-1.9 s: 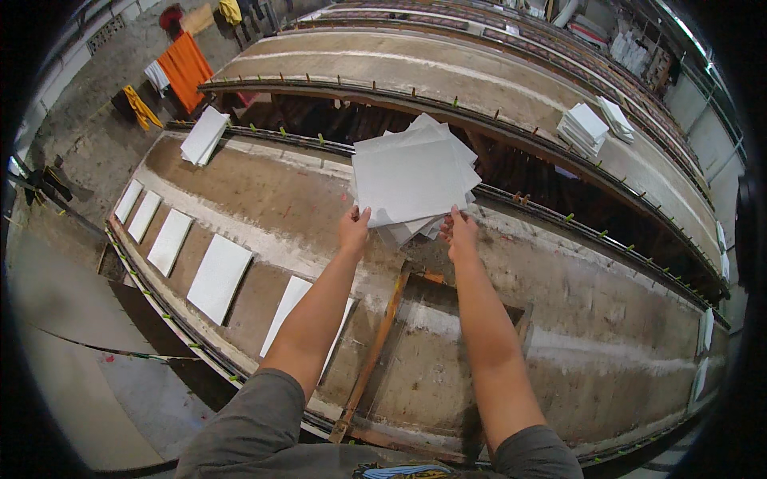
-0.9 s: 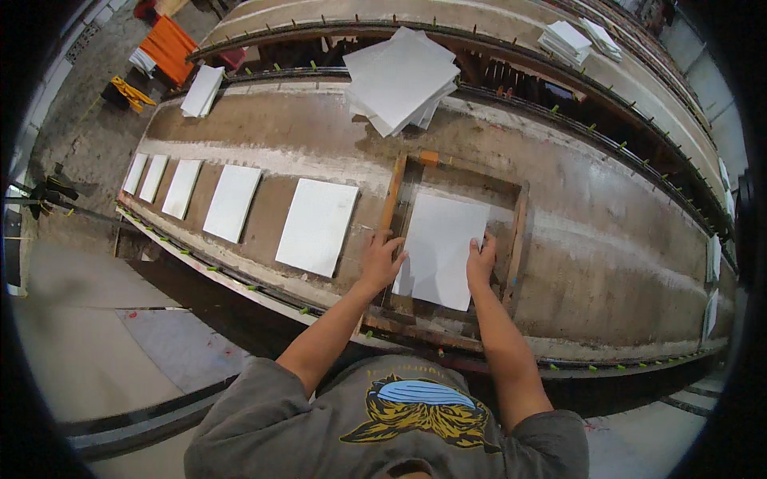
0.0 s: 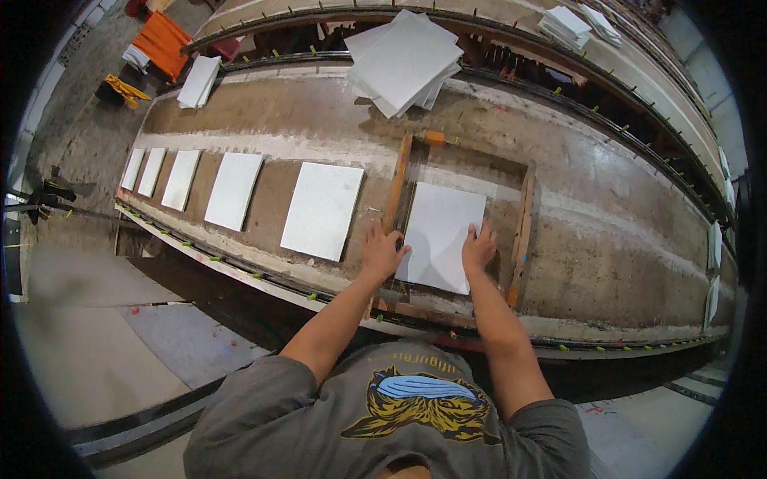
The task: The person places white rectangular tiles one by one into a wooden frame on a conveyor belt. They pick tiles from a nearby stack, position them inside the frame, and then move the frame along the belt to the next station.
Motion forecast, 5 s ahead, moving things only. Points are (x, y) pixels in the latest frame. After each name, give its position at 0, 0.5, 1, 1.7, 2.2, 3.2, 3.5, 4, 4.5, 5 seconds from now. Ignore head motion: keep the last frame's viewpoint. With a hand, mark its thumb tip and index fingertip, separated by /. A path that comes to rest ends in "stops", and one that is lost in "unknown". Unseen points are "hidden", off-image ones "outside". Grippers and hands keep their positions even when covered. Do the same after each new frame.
wooden frame: (458, 228) (458, 228) (458, 228) (458, 228) (458, 228) (458, 228) (458, 228) (458, 228) (451, 231) (510, 206)
left hand: (407, 248)/(399, 237) (406, 250)/(399, 240) (405, 251)/(399, 227) (438, 250)/(433, 222) (441, 251)/(435, 223) (441, 251)/(434, 222) (440, 250)/(433, 221) (400, 250)/(380, 225) (382, 249)/(370, 235) (441, 236)/(425, 214)
right hand: (472, 227)/(486, 220) (468, 230)/(484, 220) (467, 234)/(474, 218) (454, 217)/(466, 199) (458, 187)/(462, 198) (446, 213)/(451, 225) (442, 207)/(447, 215) (505, 280)/(527, 271) (507, 282)/(517, 278) (559, 268)/(570, 262)

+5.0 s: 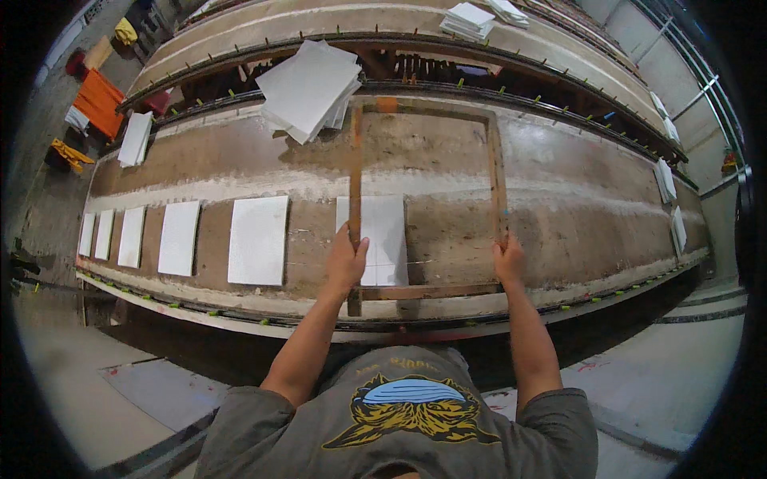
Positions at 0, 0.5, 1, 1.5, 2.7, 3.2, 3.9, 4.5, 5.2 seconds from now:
wooden frame: (427, 198) (474, 225) (486, 233) (490, 234) (501, 229) stops
white rectangular tile: (308, 87) (308, 87) (308, 87) (308, 87) (308, 87) (311, 92) (311, 84) (352, 113) (564, 151)
white rectangular tile: hidden hidden hidden hidden hidden hidden hidden (299, 129) (318, 121)
left hand: (366, 241)/(348, 224) (427, 259)/(407, 247) (442, 270)/(420, 259) (442, 271)/(422, 260) (358, 183)/(351, 184) (304, 150)/(306, 153) (298, 148)/(303, 151) (324, 143)/(323, 153) (335, 154)/(349, 163)
right hand: (495, 244)/(505, 236) (526, 266)/(535, 254) (535, 271)/(545, 260) (537, 270)/(547, 258) (392, 195)/(400, 182) (316, 125)/(326, 129) (322, 107)/(331, 110) (395, 121)/(402, 117) (568, 177)/(570, 177)

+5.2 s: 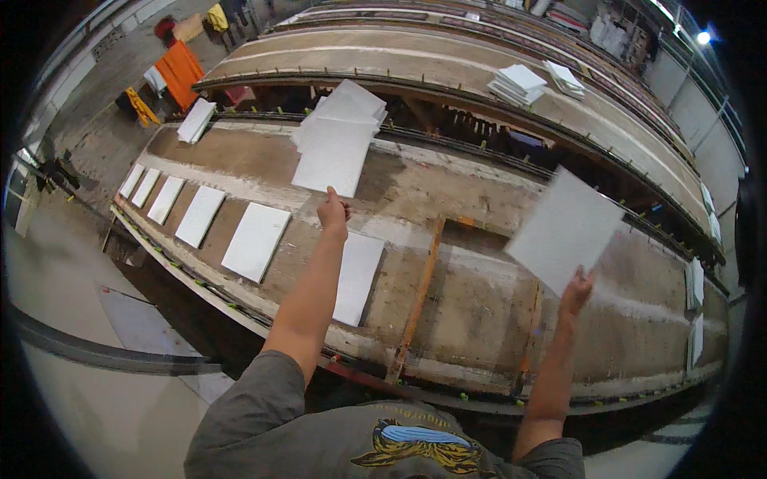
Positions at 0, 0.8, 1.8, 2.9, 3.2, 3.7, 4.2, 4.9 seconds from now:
wooden frame: (477, 305) (477, 305) (477, 305) (477, 305) (477, 305) (477, 305) (474, 302) (527, 292)
white rectangular tile: (564, 231) (472, 300) (466, 309) stops
left hand: (334, 189)/(345, 201) (435, 311)/(427, 300) (432, 318)/(421, 312) (460, 314)/(453, 289) unknown
right hand: (566, 262)/(572, 263) (494, 316)/(498, 311) (483, 327)/(495, 323) (468, 300)/(487, 281) (465, 293)/(486, 274) (497, 307)/(516, 286) (511, 346)/(530, 332) (565, 337)/(579, 324)

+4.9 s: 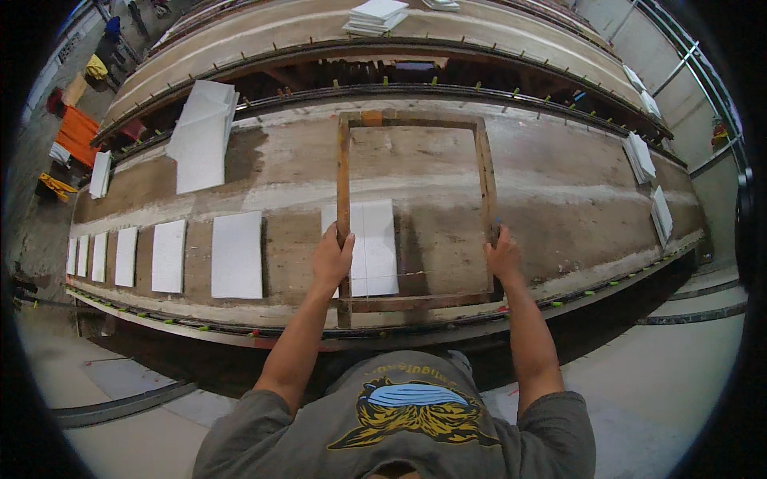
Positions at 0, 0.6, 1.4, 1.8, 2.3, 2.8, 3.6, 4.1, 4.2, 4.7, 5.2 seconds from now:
wooden frame: (416, 210) (469, 227) (476, 233) (476, 231) (476, 232) (476, 231) (482, 220) stops
white rectangular tile: (200, 157) (200, 157) (200, 157) (200, 157) (200, 157) (200, 157) (200, 157) (200, 157) (200, 157) (202, 155) (158, 199)
left hand: (351, 236)/(336, 226) (421, 246)/(402, 236) (425, 259)/(407, 250) (422, 260)/(406, 249) (423, 261)/(409, 249) (428, 260)/(412, 250) (385, 237)/(371, 228) (249, 220)/(240, 218) (238, 220)/(230, 218) (225, 221)/(222, 220) (188, 242)/(191, 239)
right hand: (486, 246)/(501, 228) (524, 252)/(535, 238) (525, 260)/(537, 244) (523, 260)/(535, 246) (523, 261)/(535, 245) (526, 259)/(536, 245) (419, 217)/(422, 197) (258, 193)/(266, 186) (248, 185)/(257, 179) (236, 170)/(241, 175) (182, 210)/(186, 215)

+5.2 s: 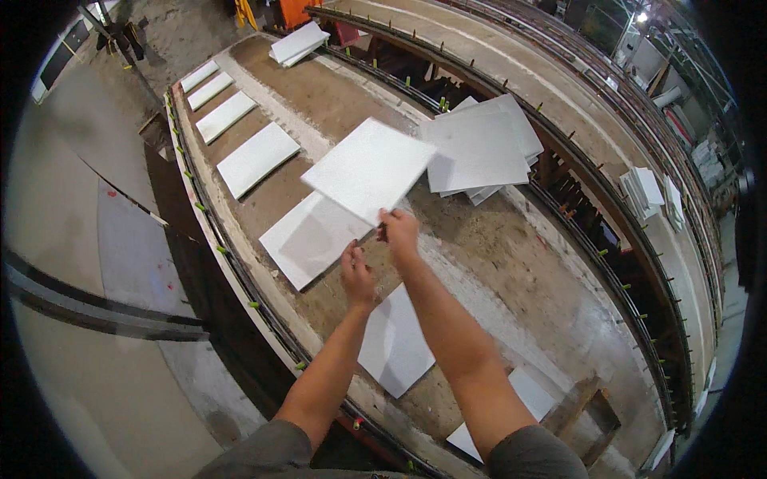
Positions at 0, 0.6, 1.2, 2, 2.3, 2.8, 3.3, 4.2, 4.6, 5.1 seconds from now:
white rectangular tile: (369, 170) (347, 187) stops
white rectangular tile: (477, 147) (473, 144) (488, 216) (608, 425) (618, 441) (564, 453) stops
white rectangular tile: hidden hidden (464, 217) (585, 399) (598, 434) (578, 426) (572, 427) (589, 435) (612, 438) (647, 421)
left hand: (357, 250)/(358, 243) (370, 245)/(380, 244) (388, 245)/(403, 248) (548, 398)/(548, 396) (565, 419)/(558, 413) (538, 417)/(532, 405) (530, 415)/(526, 409) (549, 425)/(545, 416) (574, 443)/(569, 433) (539, 459)/(552, 442)
right hand: (382, 209)/(379, 218) (459, 183)/(461, 193) (500, 253)/(496, 253) (585, 419)/(593, 413) (608, 446)/(614, 442) (563, 453)/(567, 447) (558, 456)/(562, 452) (564, 457)/(568, 454) (594, 455)/(594, 450) (590, 439)/(601, 433)

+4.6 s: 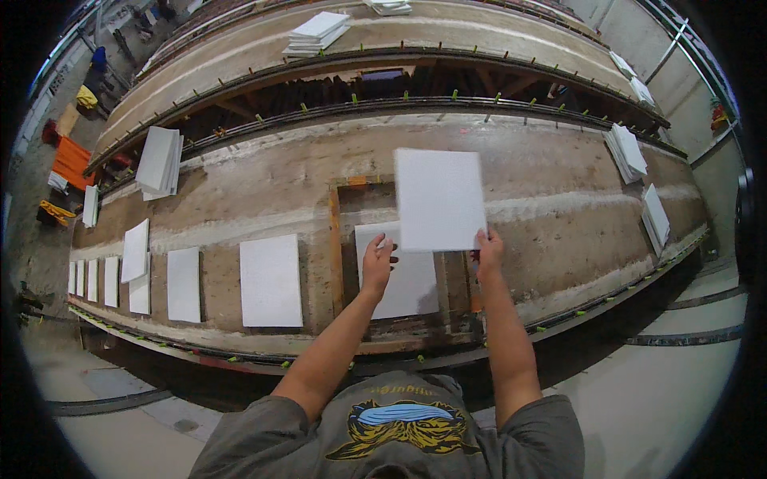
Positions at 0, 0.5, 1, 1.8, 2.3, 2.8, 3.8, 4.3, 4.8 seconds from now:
wooden frame: (401, 261) (401, 261) (401, 261) (401, 261) (399, 263) (404, 259) (457, 224) (503, 237) (505, 248)
white rectangular tile: (440, 200) (492, 142) stops
left hand: (389, 244)/(385, 241) (398, 285)/(384, 262) (398, 278)/(380, 252) (377, 278)/(353, 254) (344, 289)/(317, 279) (337, 280)/(322, 278) (388, 245)/(381, 243) (449, 256)/(436, 255) (451, 264)/(434, 262)
right hand: (477, 229)/(476, 225) (447, 222)/(458, 206) (395, 245)/(405, 219) (428, 249)/(440, 225) (490, 199)/(489, 200) (470, 208)/(474, 209) (521, 227)/(533, 217) (549, 239)/(558, 234) (547, 245)/(555, 239)

